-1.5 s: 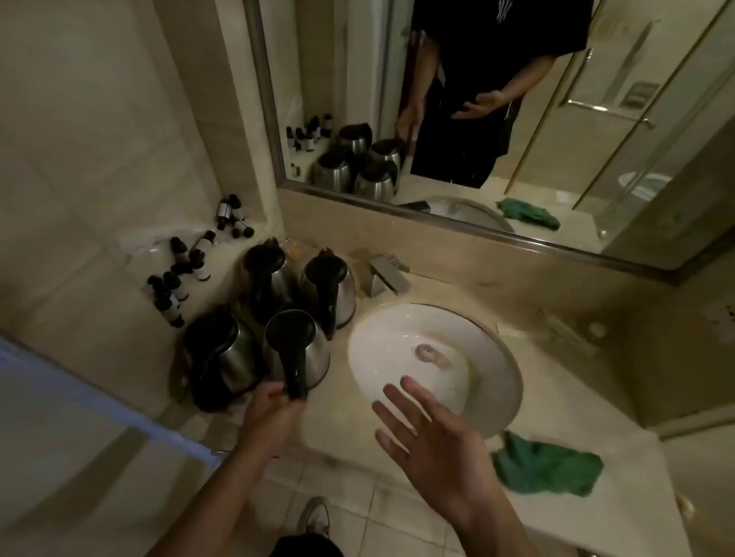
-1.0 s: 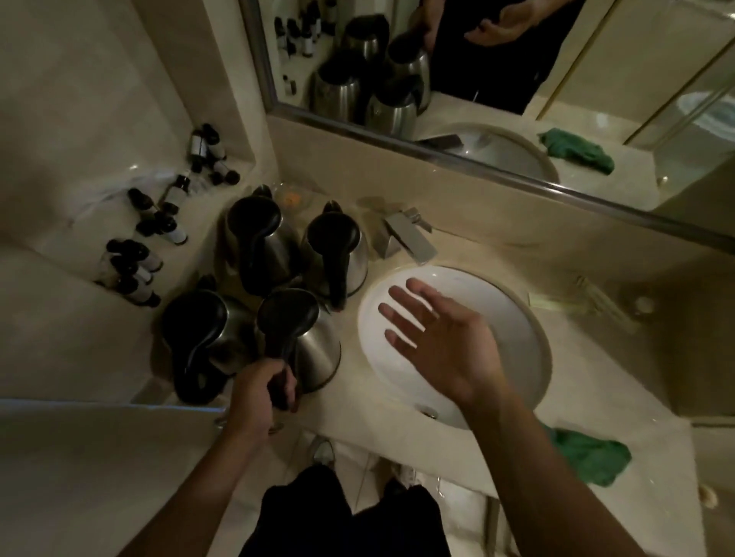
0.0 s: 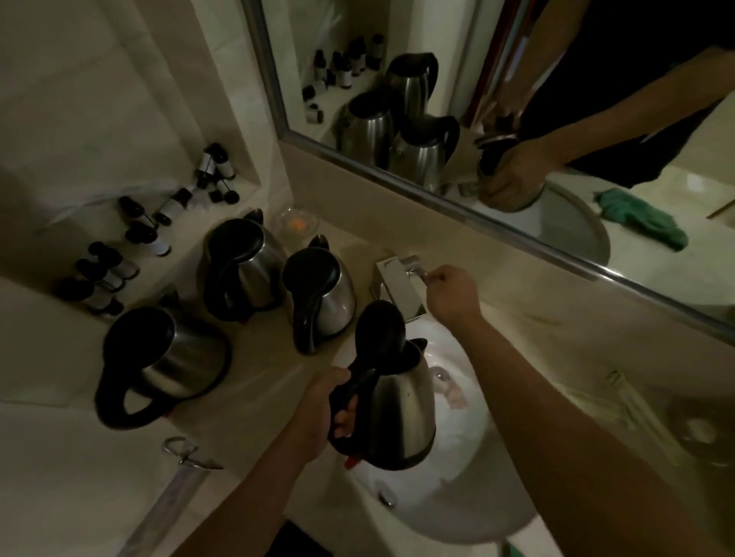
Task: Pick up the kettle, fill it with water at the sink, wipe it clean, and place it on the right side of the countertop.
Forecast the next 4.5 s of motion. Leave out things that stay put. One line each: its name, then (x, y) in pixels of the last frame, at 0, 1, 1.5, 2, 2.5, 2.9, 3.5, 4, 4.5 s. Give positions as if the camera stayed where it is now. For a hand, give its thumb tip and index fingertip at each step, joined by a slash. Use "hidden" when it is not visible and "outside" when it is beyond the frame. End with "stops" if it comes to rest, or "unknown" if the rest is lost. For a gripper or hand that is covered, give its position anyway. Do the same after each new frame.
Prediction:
steel kettle with black handle: (388, 400) (405, 368) (409, 367) (410, 369) (413, 367) (411, 371) (408, 368) stops
left hand: (347, 375)/(351, 406) (368, 351)/(371, 375) (366, 356)/(373, 377) (369, 355)/(376, 378) (373, 356)/(380, 376) stops
right hand: (436, 285)/(426, 289) (403, 306)/(436, 315) (403, 304)/(434, 319) (403, 303)/(433, 320) (402, 301)/(427, 319) stops

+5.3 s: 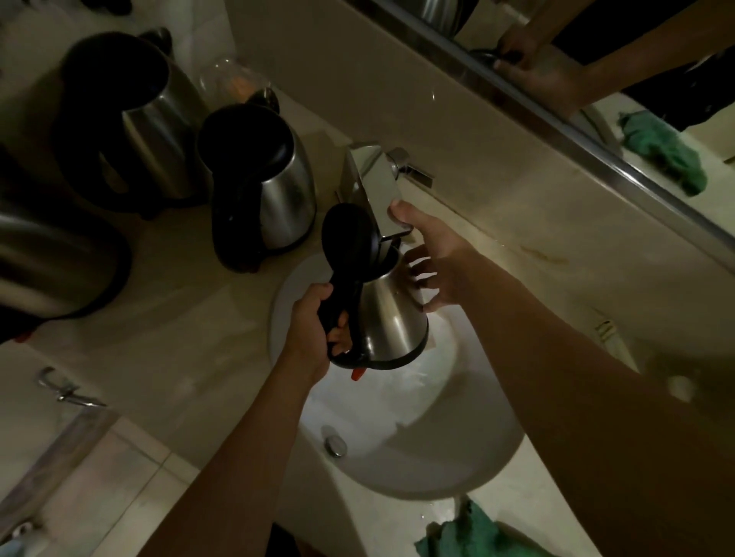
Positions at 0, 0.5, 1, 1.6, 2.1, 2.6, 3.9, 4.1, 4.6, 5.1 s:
left hand: (333, 288)/(341, 319) (333, 290)/(340, 322) (333, 290)/(338, 322) (333, 292)/(339, 323) (335, 295)/(343, 324) (336, 295)/(343, 325) (338, 300)/(345, 326) stops
right hand: (386, 212)/(404, 245) (388, 210)/(404, 242) (387, 209)/(404, 242) (387, 208)/(402, 239) (389, 209)/(403, 241) (386, 210)/(405, 242) (385, 209)/(409, 240) (383, 205)/(409, 234) (394, 202)/(428, 217) (386, 198)/(429, 171)

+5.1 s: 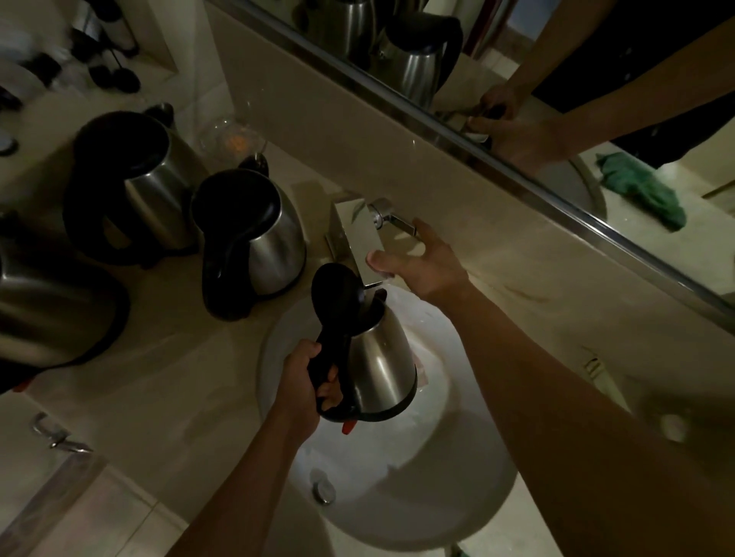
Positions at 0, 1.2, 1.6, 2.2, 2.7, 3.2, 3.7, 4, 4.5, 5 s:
steel kettle with black handle: (366, 356) outside (328, 546) (327, 542) outside outside hidden hidden hidden hidden
green cloth: outside outside outside (412, 517) (358, 506) (425, 385) (437, 361) (497, 477) (449, 483) (539, 514)
chrome faucet lever: (395, 219) (383, 230) stops
left hand: (323, 347)/(330, 374) outside outside (314, 528)/outside outside outside unknown
right hand: (366, 249)/(410, 219) (395, 539)/(377, 552) outside outside outside/(419, 525) outside/(417, 505) unknown

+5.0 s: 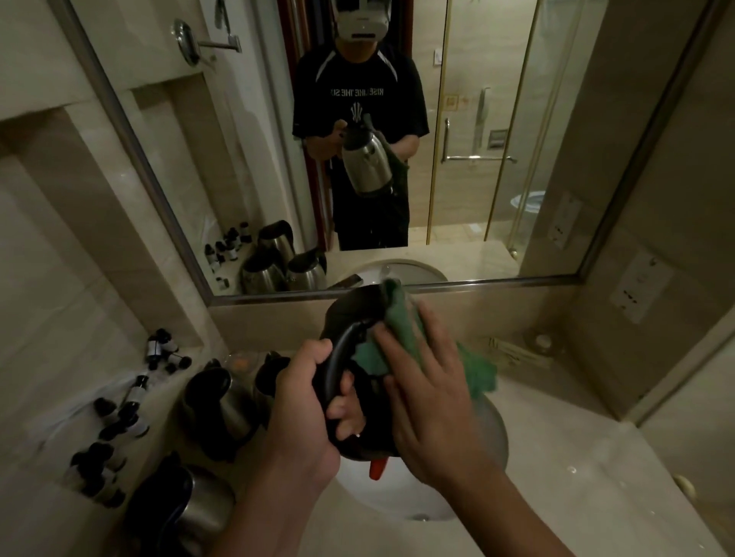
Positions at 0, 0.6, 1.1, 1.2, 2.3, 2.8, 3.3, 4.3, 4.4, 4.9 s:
steel kettle with black handle: (365, 368) (370, 417) (355, 429) (355, 426) (429, 383) (491, 413) (464, 341) (398, 342) (388, 348) (393, 373)
green cloth: (413, 342) (368, 331) (347, 385) (356, 372) hidden hidden (504, 458) (470, 368) (443, 350) (416, 369)
left hand: (334, 347)/(349, 389) (340, 403)/(369, 448) (348, 425)/(365, 473) (345, 418)/(361, 467) (349, 328)/(340, 386) (408, 358)/(389, 413) (375, 322)/(376, 374) (362, 350)/(374, 399) (356, 346)/(371, 399) unknown
right hand: (388, 369)/(376, 317) (395, 339)/(368, 336) (378, 405)/(351, 388) (384, 394)/(360, 371) unknown

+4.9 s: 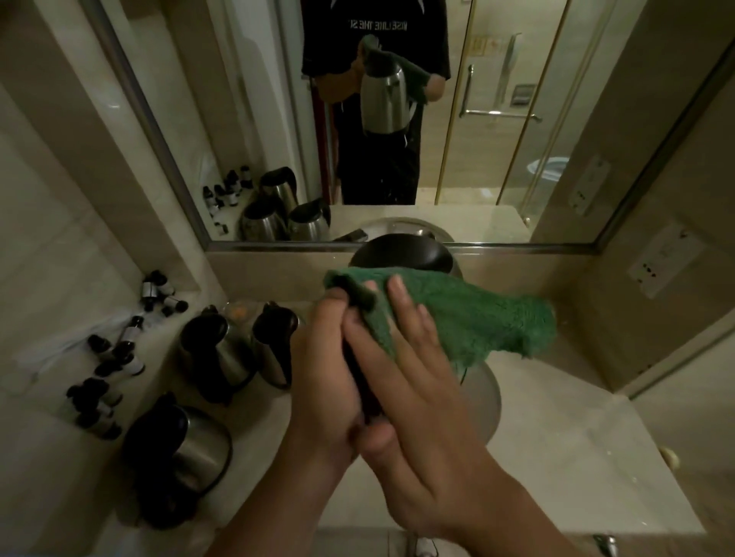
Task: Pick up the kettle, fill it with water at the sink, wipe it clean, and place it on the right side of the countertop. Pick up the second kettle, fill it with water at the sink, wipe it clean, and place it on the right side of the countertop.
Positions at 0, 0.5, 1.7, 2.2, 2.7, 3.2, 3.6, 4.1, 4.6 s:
steel kettle with black handle: (399, 327) (405, 353) (378, 330) (388, 330) (408, 309) (486, 379) (535, 410) (556, 362) (574, 351)
green cloth: (448, 316) (451, 264) (374, 210) (371, 341) (369, 431) (552, 380) (569, 425) (576, 392) (559, 398)
right hand: (362, 398)/(336, 307) (448, 298)/(425, 258) (395, 233)/(358, 222) (426, 292)/(416, 310) (437, 362)/(383, 368) (546, 372)/(547, 352) (550, 409)/(566, 385) (578, 383)/(598, 356) (545, 339)/(539, 346)

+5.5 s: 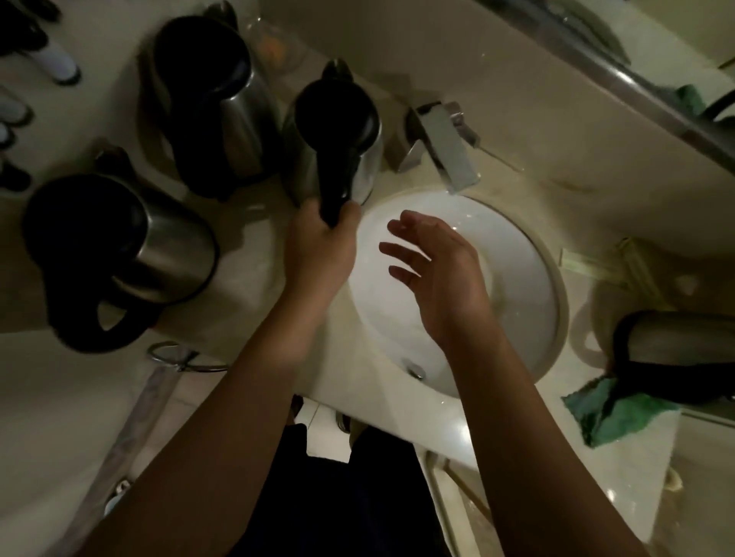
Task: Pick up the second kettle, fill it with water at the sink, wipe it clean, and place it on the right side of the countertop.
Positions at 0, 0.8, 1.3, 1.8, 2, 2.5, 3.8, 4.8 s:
steel kettle with black handle: (334, 144) (406, 274) (431, 258) (437, 252) (429, 256) (428, 260) (426, 262) (424, 256)
left hand: (355, 204)/(345, 203) (359, 264)/(376, 294) (401, 239)/(407, 263) (395, 237)/(416, 256) (381, 240)/(399, 260) (386, 244)/(396, 263) (393, 248)/(411, 262) (387, 245)/(407, 263)
right hand: (418, 229)/(402, 219) (509, 159)/(498, 151) (478, 128)/(466, 140) (461, 160)/(470, 185) (460, 164)/(468, 188) (460, 161)/(464, 186) (456, 163)/(462, 191) (462, 160)/(463, 186)

